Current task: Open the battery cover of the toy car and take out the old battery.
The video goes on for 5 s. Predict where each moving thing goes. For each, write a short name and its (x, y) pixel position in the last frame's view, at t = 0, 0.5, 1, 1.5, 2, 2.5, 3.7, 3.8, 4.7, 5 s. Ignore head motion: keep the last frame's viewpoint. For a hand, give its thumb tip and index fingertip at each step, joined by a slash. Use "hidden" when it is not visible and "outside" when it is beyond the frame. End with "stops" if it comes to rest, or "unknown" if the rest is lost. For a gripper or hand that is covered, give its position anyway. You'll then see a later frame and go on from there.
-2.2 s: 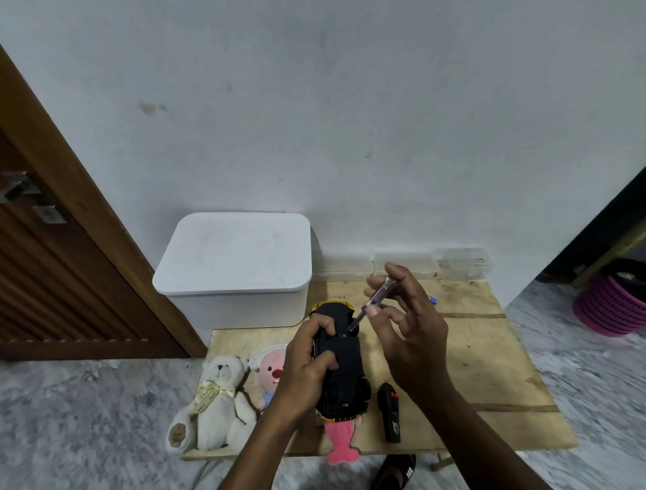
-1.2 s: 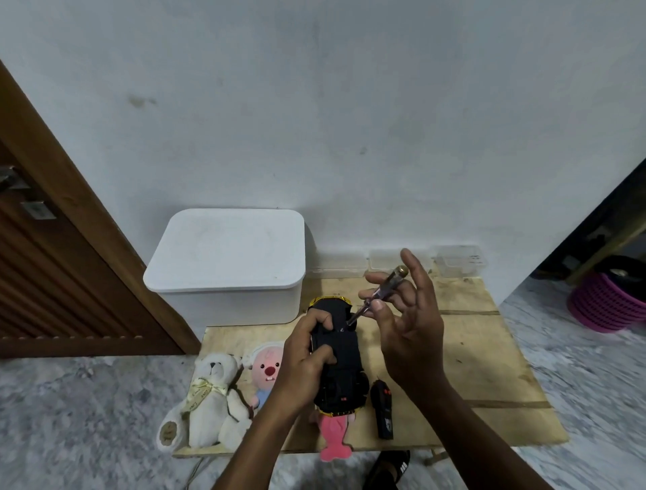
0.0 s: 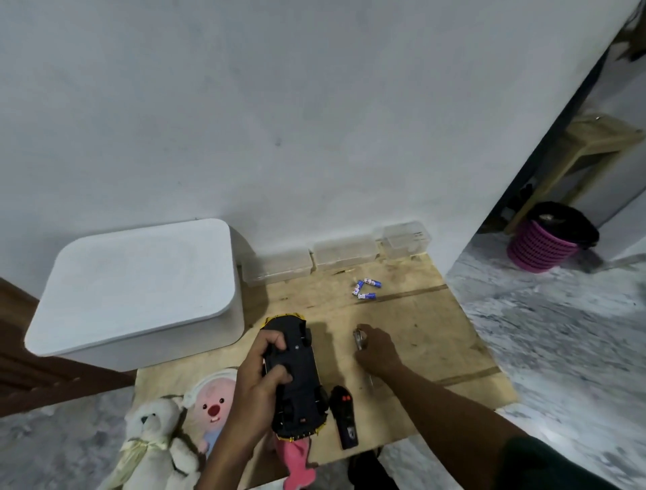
black and yellow toy car: (293, 377) (283, 380) (282, 389) (285, 391) (285, 394) (289, 386) (285, 388) (285, 387) (287, 367) (285, 363)
clear-handled screwdriver: (363, 354) (367, 387) stops
black battery cover: (296, 368) (285, 372) (282, 381) (283, 383) (283, 389) (290, 379) (336, 358) (336, 359) hidden hidden
blue and white AA battery: hidden hidden hidden hidden hidden hidden (286, 396) (286, 395) (293, 371) (294, 367)
blue and white AA battery: hidden hidden hidden hidden hidden hidden (283, 385) (283, 384) (287, 364) (287, 359)
blue and white AA battery: hidden hidden hidden hidden hidden hidden (282, 371) (283, 371) (282, 352) (280, 350)
left hand: (289, 380)/(285, 355) (277, 383)/(276, 344) (271, 390)/(273, 340) (268, 393)/(272, 341) (267, 389)/(276, 338) (269, 363)/(277, 328) (270, 372)/(271, 340) (269, 374)/(271, 339) (264, 361)/(252, 311) (266, 359)/(247, 311)
right hand: (358, 353)/(359, 327) (310, 318)/(307, 311) (280, 369)/(281, 343) (286, 362)/(282, 357) (281, 378)/(281, 367) (301, 364)/(288, 361) (346, 355)/(332, 351) (346, 357)/(333, 350) (310, 372)/(308, 358) (302, 371)/(303, 353)

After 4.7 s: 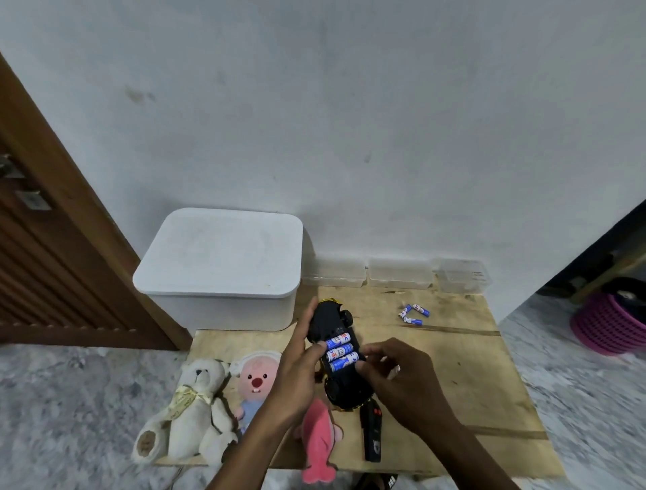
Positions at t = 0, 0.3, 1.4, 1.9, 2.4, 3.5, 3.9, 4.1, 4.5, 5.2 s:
blue and white AA battery: (344, 361) (344, 358) (362, 345) (404, 358) hidden (366, 355) (367, 355) (364, 354) (382, 344) (381, 336)
blue and white AA battery: (340, 352) (341, 347) (341, 355) (346, 359) (343, 357) (337, 350) (340, 354) (336, 348) (379, 342) (380, 335)
left hand: (320, 344)/(320, 297) (323, 343)/(316, 295) (322, 340)/(320, 300) (334, 337)/(331, 300) (324, 332)/(332, 295) (318, 332)/(328, 291) (320, 334)/(333, 293) (317, 332)/(328, 291) (315, 326)/(324, 288) (316, 322)/(325, 282)
right hand: (359, 366)/(360, 352) (351, 363)/(355, 348) (369, 344)/(373, 337) (381, 331)/(398, 348) (346, 364)/(343, 341) (335, 355)/(332, 342) (335, 360)/(333, 343) (335, 349)/(332, 338) (353, 330)/(350, 326) (346, 322)/(358, 335)

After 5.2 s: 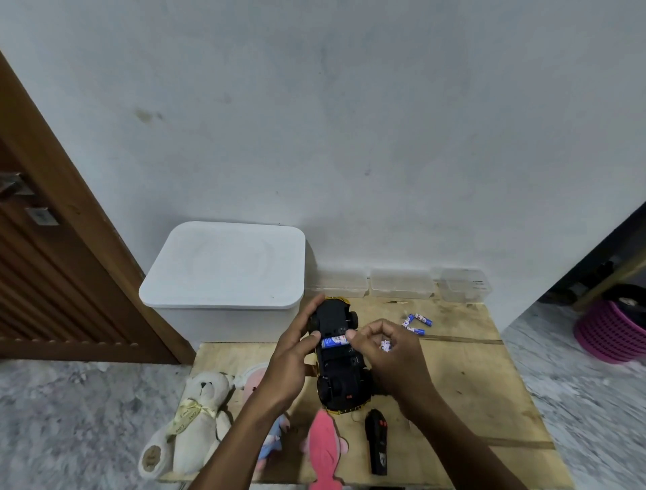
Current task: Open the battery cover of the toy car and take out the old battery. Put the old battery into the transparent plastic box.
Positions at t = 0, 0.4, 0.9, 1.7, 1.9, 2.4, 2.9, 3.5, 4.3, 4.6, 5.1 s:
blue and white AA battery: (386, 346) (376, 355) (375, 351) (383, 336) (387, 344) (390, 347) (416, 355) (413, 352) (455, 390) hidden hidden
blue and white AA battery: (385, 345) (377, 354) (376, 348) (383, 334) (390, 341) (392, 343) (417, 350) (414, 347) (459, 387) hidden hidden
blue and white AA battery: (335, 341) (335, 337) (332, 337) (360, 318) (388, 330) (389, 338) (415, 346) (412, 345) (458, 383) hidden hidden
left hand: (321, 332)/(329, 293) (311, 330)/(324, 293) (314, 327)/(321, 289) (304, 327)/(316, 289) (303, 327)/(314, 290) (321, 336)/(324, 294) (333, 345)/(332, 320) (331, 355)/(322, 333) (362, 336)/(384, 339) (413, 303)/(425, 305) (454, 283)/(457, 275)
right hand: (350, 332)/(362, 345) (344, 347)/(346, 331) (343, 341)/(347, 333) (366, 311)/(365, 306) (380, 312)/(371, 313) (376, 312)/(369, 315) (400, 320)/(396, 327) (398, 323)/(394, 329) (443, 345)/(458, 368) (473, 327)/(477, 333) (472, 296)/(476, 278)

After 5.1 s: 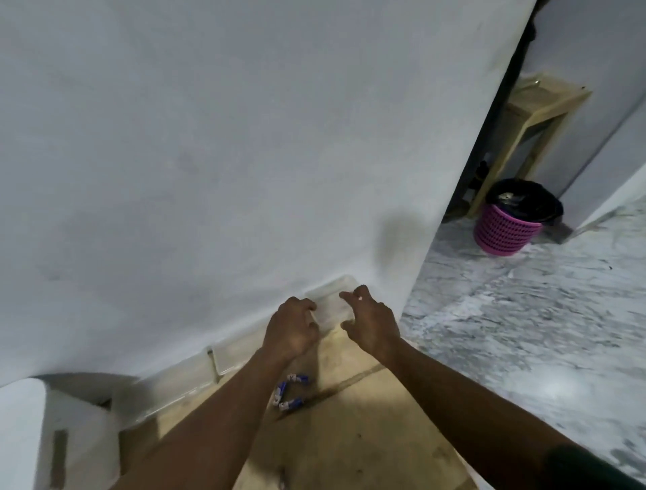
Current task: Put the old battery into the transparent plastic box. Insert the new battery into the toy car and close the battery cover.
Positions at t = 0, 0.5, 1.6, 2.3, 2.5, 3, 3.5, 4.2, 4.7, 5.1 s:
blue and white AA battery: hidden hidden hidden (344, 296) (343, 297) (327, 307) hidden hidden hidden hidden
left hand: (312, 325)/(316, 307) (336, 319)/(324, 301) (324, 296)/(319, 285) (316, 282)/(319, 279) (315, 280)/(319, 279) (316, 281)/(319, 280) (325, 325)/(327, 309) (290, 344)/(297, 337) outside/(164, 489) outside
right hand: (343, 324)/(342, 295) (340, 318)/(338, 297) (339, 289)/(338, 281) (342, 282)/(342, 288) (342, 282)/(342, 288) (364, 272)/(360, 272) (348, 322)/(337, 305) (347, 343)/(336, 330) (313, 460)/(300, 448) (300, 481)/(284, 461)

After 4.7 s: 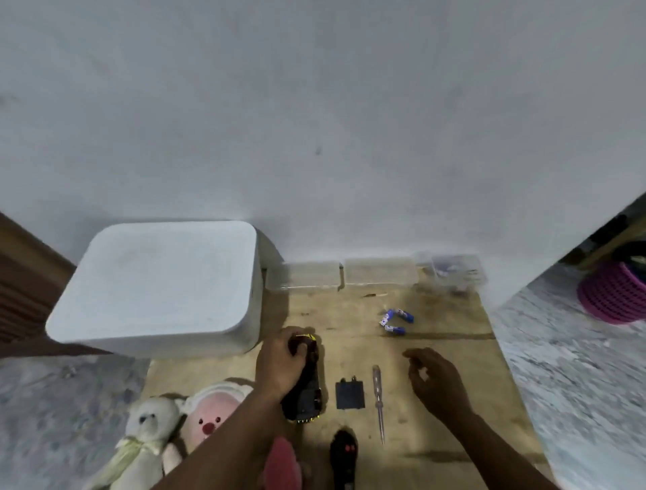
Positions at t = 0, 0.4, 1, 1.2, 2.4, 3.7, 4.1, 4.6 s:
black and yellow toy car: (304, 379) (304, 380) (317, 360) (312, 353) (307, 356) (269, 413) (273, 409) (279, 409)
blue and white AA battery: (395, 329) (395, 329) (390, 328) (389, 331) (380, 361) (286, 378) (287, 376) (293, 375)
blue and white AA battery: (387, 318) (387, 318) (385, 321) (383, 321) (384, 374) (323, 384) hidden hidden
blue and white AA battery: (404, 315) (404, 315) hidden hidden (389, 393) (325, 392) hidden hidden
left hand: (304, 346)/(305, 334) (297, 373)/(292, 355) (306, 355)/(302, 334) (302, 348)/(300, 327) (300, 344)/(296, 320) (257, 372)/(268, 363) (262, 368)/(262, 341) (267, 369)/(267, 340)
right hand: (410, 372)/(404, 358) (400, 378)/(393, 359) (383, 334)/(385, 304) (382, 328)/(380, 312) (370, 333)/(356, 345) (281, 384)/(294, 384) (294, 382)/(293, 384) (298, 386)/(299, 386)

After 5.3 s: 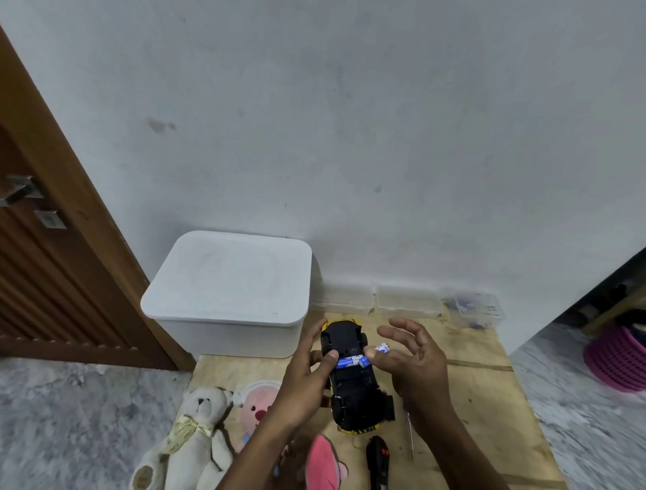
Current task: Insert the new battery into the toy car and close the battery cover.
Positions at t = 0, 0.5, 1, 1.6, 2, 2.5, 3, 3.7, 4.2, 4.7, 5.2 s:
black and yellow toy car: (351, 376) (350, 371) (348, 369) (350, 374) (354, 373) (345, 370) (341, 360) (338, 358) (345, 361) (351, 366) (341, 370)
blue and white AA battery: (349, 361) (345, 357) (345, 356) (349, 358) (350, 357) (346, 354) (340, 346) (338, 344) (343, 346) (349, 351) (338, 355)
blue and white AA battery: (364, 359) (355, 362) (345, 367) (348, 370) (351, 367) (344, 365) (341, 356) (340, 353) (346, 355) (351, 362) (340, 365)
blue and white AA battery: (382, 349) hidden hidden hidden (369, 373) (365, 361) (364, 355) (358, 355) (351, 365) (354, 372) (343, 375)
left hand: (336, 347)/(330, 315) (336, 344)/(330, 316) (335, 345)/(330, 320) (334, 347)/(330, 322) (334, 347)/(331, 324) (328, 344)/(327, 322) (322, 339)/(320, 316) (320, 338)/(318, 315) (326, 339)/(321, 316) (332, 342)/(330, 319) (321, 346)/(323, 323)
right hand: (370, 355)/(387, 324) (348, 367)/(351, 354) (341, 371)/(340, 366) (363, 358)/(348, 347) (372, 365)/(369, 327) (362, 360)/(345, 315) (349, 359)/(371, 343) (356, 360)/(366, 349) (357, 368)/(364, 356) (363, 370)/(364, 369) (412, 359)/(408, 354)

